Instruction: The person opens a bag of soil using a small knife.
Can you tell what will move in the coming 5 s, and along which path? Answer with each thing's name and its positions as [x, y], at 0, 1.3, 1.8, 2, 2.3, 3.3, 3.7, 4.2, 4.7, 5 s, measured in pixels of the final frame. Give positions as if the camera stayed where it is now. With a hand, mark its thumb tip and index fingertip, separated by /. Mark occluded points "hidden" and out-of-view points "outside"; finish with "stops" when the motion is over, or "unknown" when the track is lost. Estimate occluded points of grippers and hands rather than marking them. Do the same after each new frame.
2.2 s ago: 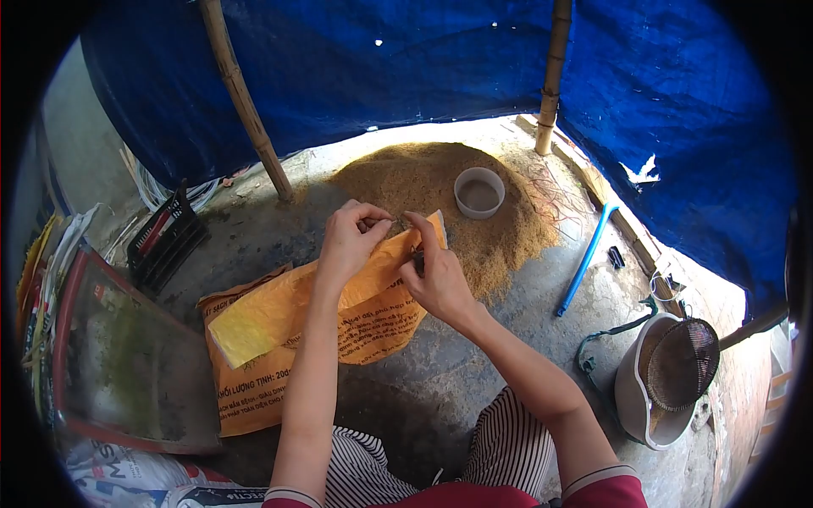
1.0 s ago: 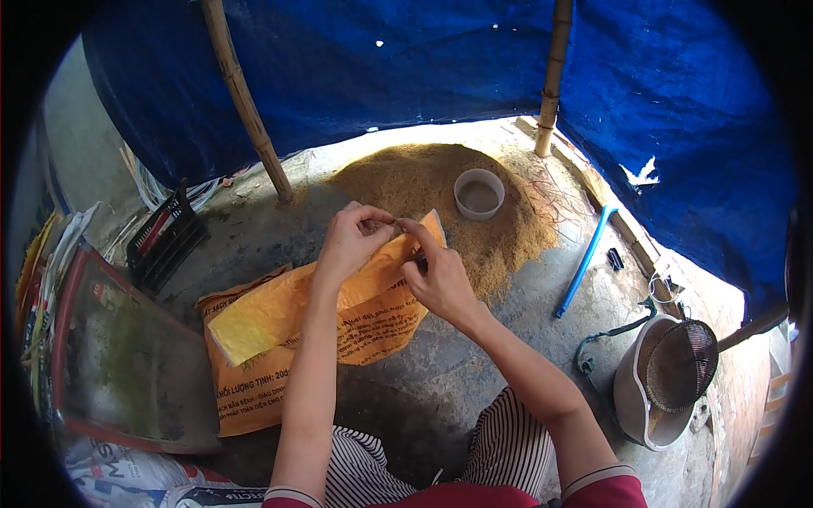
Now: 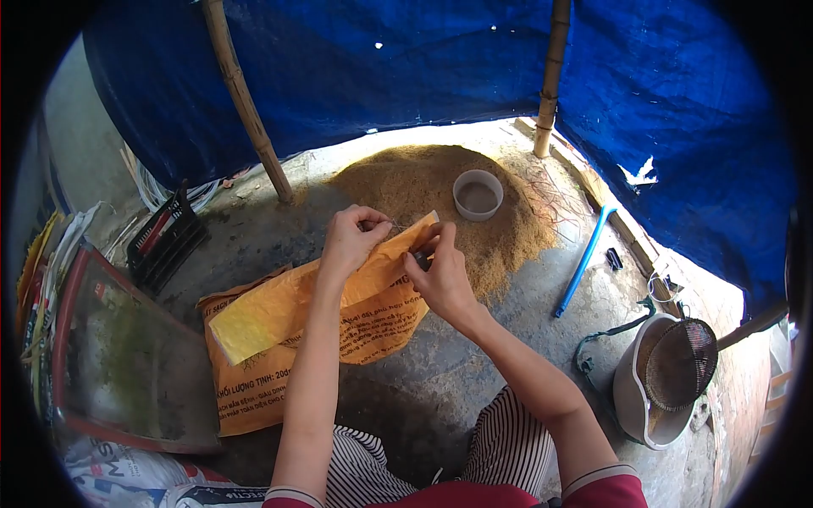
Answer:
small wooden-handled awl-like knife: [420, 258] [425, 272] [429, 281] [434, 276] [441, 281] [431, 289] [428, 287] [434, 284] [435, 280] [442, 282]
white string: [398, 227] hidden hidden hidden hidden hidden hidden hidden hidden [422, 233]
left hand: [387, 226]/[382, 223] [393, 226]/[394, 225] [401, 235]/[393, 229] [397, 226]/[389, 218] [392, 223]/[384, 218] [394, 226]/[388, 217] [397, 226]/[388, 218] [391, 220]/[383, 211] [404, 238]/[408, 223] [411, 235]/[412, 222]
right hand: [411, 256]/[429, 227] [411, 263]/[408, 241] [420, 258]/[406, 237] [425, 249]/[404, 234] [432, 252]/[409, 225] [413, 235]/[413, 246] [410, 233]/[412, 246] [420, 234]/[419, 242] [428, 227]/[431, 239] [429, 228]/[432, 240]

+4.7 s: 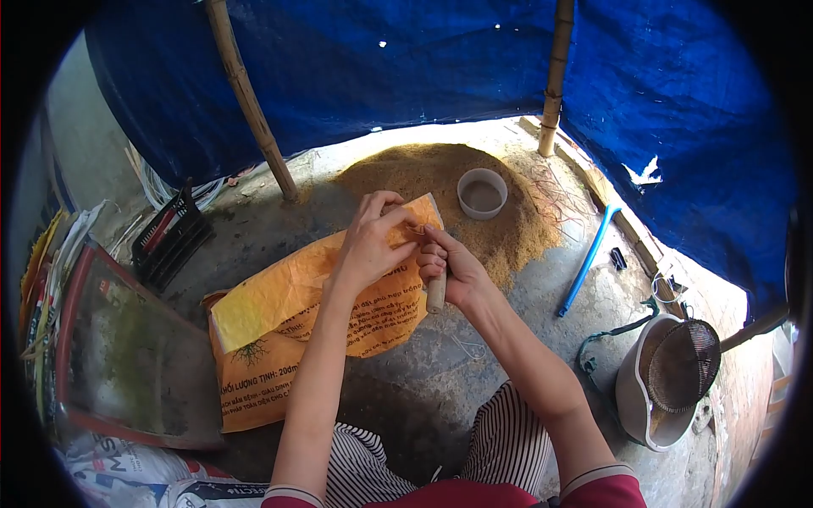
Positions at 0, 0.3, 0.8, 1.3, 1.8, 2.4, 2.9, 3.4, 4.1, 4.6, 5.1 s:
small wooden-handled awl-like knife: [437, 278] [444, 279] [455, 266] [461, 247] [457, 262] [448, 275] [448, 275] [449, 269] [435, 255] [436, 238] [437, 229]
white string: hidden [424, 231] [432, 231] [432, 231] [427, 229] [424, 230] [424, 231] [420, 229] [402, 237] [320, 185] [302, 333]
left hand: [406, 236]/[410, 221] [413, 233]/[413, 220] [422, 240]/[415, 234] [418, 224]/[409, 222] [414, 218]/[408, 218] [414, 231]/[414, 221] [410, 233]/[413, 218] [415, 225]/[414, 216] [402, 216]/[390, 207] [235, 133]/[247, 120] [103, 353]/[113, 320]
right hand: [430, 225]/[433, 237] [430, 226]/[434, 238] [435, 225]/[434, 234] [437, 242]/[446, 236] [436, 231]/[440, 230] [430, 228]/[426, 233] [433, 224]/[425, 235] [425, 231]/[423, 237] [418, 239]/[423, 222] [422, 232]/[412, 215] [414, 223]/[413, 211]

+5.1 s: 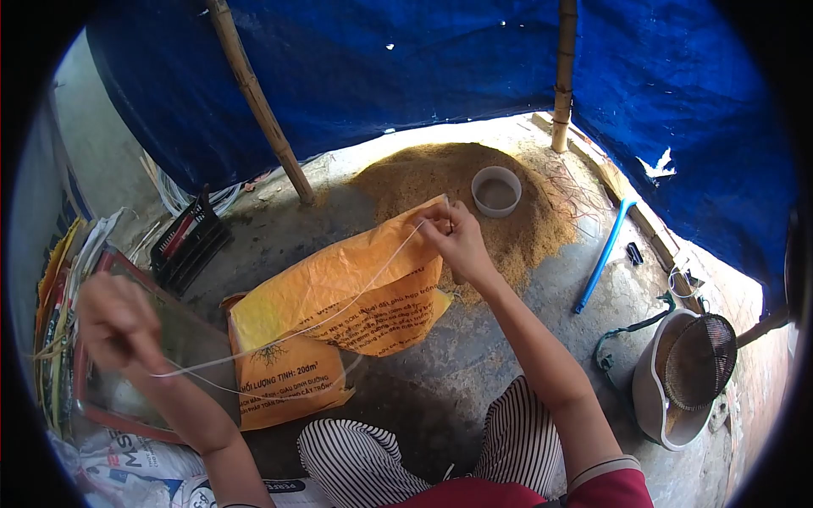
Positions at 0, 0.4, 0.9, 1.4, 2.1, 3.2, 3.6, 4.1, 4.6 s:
small wooden-handled awl-like knife: [447, 227] [487, 253] [492, 266] [460, 251] [463, 253] [455, 262] stops
white string: [311, 326] [454, 233] [450, 226] [356, 211] [360, 224] hidden hidden hidden hidden
left hand: [123, 345]/[133, 315] [386, 190]/[385, 184] [399, 216]/[397, 226] [331, 200]/[327, 212] [345, 184]/[344, 193] [418, 239]/[392, 227] [401, 237]/[394, 224] [416, 250]/[403, 237] [399, 251]/[390, 246]
right hand: [424, 221]/[423, 210] [456, 214]/[443, 213] [478, 222]/[461, 228] [436, 246]/[426, 237] [438, 244]/[449, 206] [429, 218]/[429, 223] stops

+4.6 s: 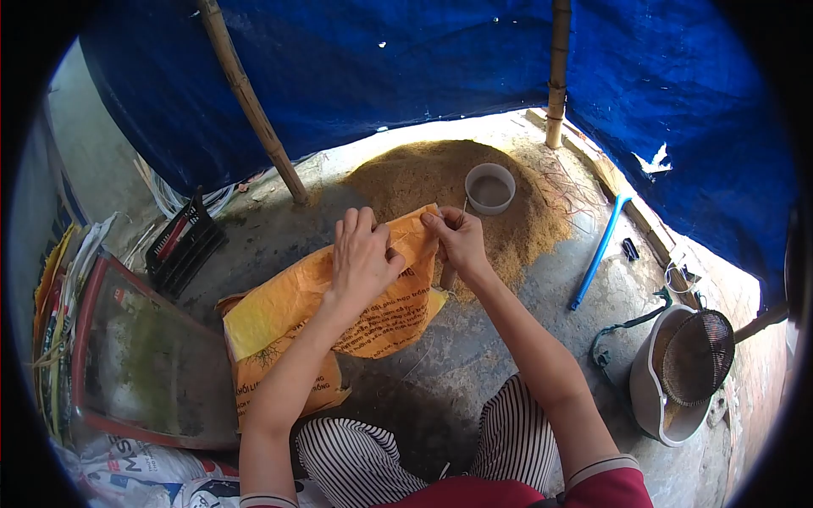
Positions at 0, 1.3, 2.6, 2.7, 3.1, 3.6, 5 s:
orange soil bag with yellow top flap: [352, 290] [346, 292] [327, 294] [330, 292] [335, 293] [342, 290] [344, 288]
small wooden-handled awl-like knife: [451, 263] [433, 247] [439, 222] [437, 220] [440, 245] [404, 270] [398, 261]
left hand: [391, 252]/[381, 246] [302, 180]/[298, 167] [312, 252]/[304, 239] [328, 247]/[317, 228] [357, 238]/[348, 224] [368, 231]/[360, 222] [372, 230]/[370, 222]
right hand: [426, 216]/[426, 223] [419, 247]/[432, 243] [410, 209]/[413, 206] [408, 207]/[411, 203] [422, 216]/[421, 194] [391, 273]/[391, 250] [396, 270]/[408, 266]

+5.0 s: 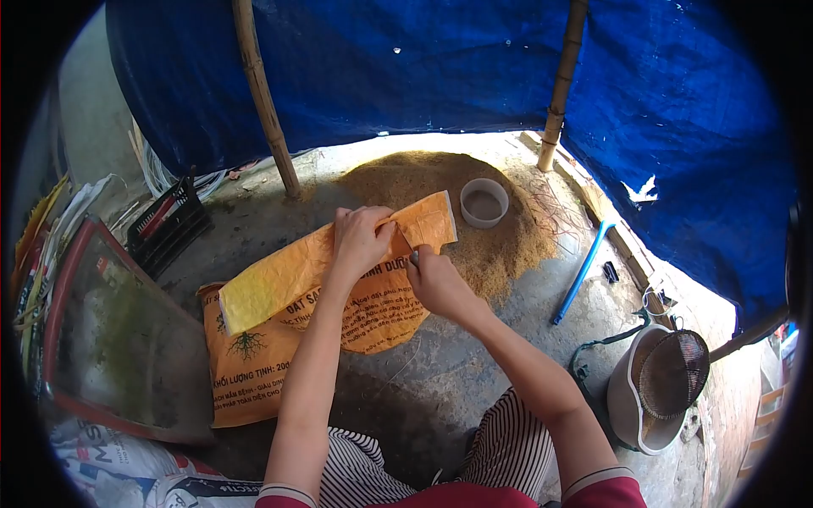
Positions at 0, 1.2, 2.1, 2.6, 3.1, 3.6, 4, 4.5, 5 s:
orange soil bag with yellow top flap: [356, 278] [357, 287] [358, 293] [356, 284] [356, 289] [372, 289] [367, 295] stops
small wooden-handled awl-like knife: [414, 257] [425, 262] [414, 255] [421, 266] [420, 267] [438, 272] [431, 282] [434, 286] [432, 288]
left hand: [392, 223]/[389, 215] [394, 231]/[400, 226] [406, 239]/[408, 228] [392, 239]/[384, 227] [406, 243]/[393, 233] [434, 240]/[424, 231] [387, 229]/[398, 213] [410, 250]/[427, 238] [410, 257]/[425, 243]
right hand: [411, 265]/[423, 262] [411, 260]/[408, 276] [404, 260]/[407, 277] [415, 262]/[407, 282] [413, 281]/[432, 268] [442, 282]/[456, 252] [422, 284]/[432, 250] [425, 285]/[437, 256] [425, 294]/[433, 262]

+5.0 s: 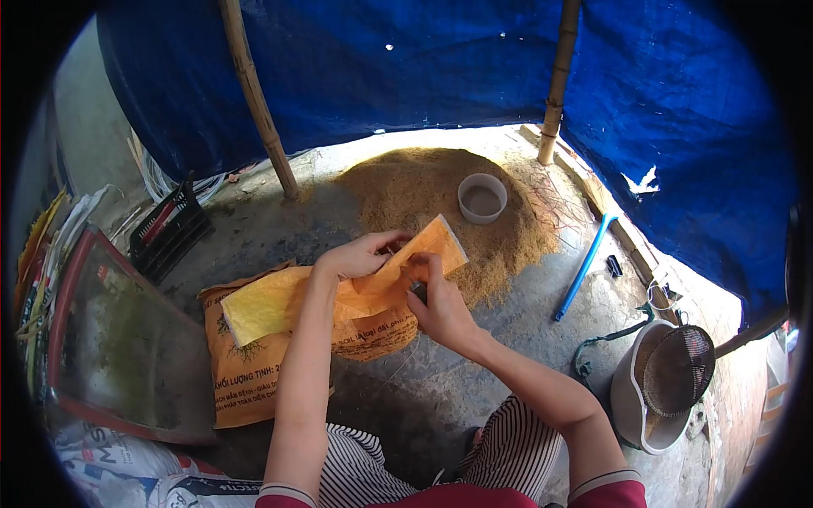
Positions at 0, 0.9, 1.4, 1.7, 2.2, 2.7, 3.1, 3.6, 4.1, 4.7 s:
left hand: [398, 257]/[413, 243] [377, 247]/[377, 243] [373, 236]/[374, 230] [371, 247]/[373, 242] [394, 234]/[396, 226] [390, 240]/[389, 236] [372, 244]/[377, 239] [374, 260]/[376, 252] [372, 229]/[369, 230] [400, 243]/[382, 222]
right hand: [412, 296]/[420, 262] [415, 292]/[428, 240] [413, 295]/[422, 243] [413, 294]/[423, 243] [413, 296]/[421, 244] [417, 296]/[421, 244] [417, 290]/[419, 243] [411, 292]/[419, 246] [409, 288]/[422, 240] [409, 277]/[420, 259]

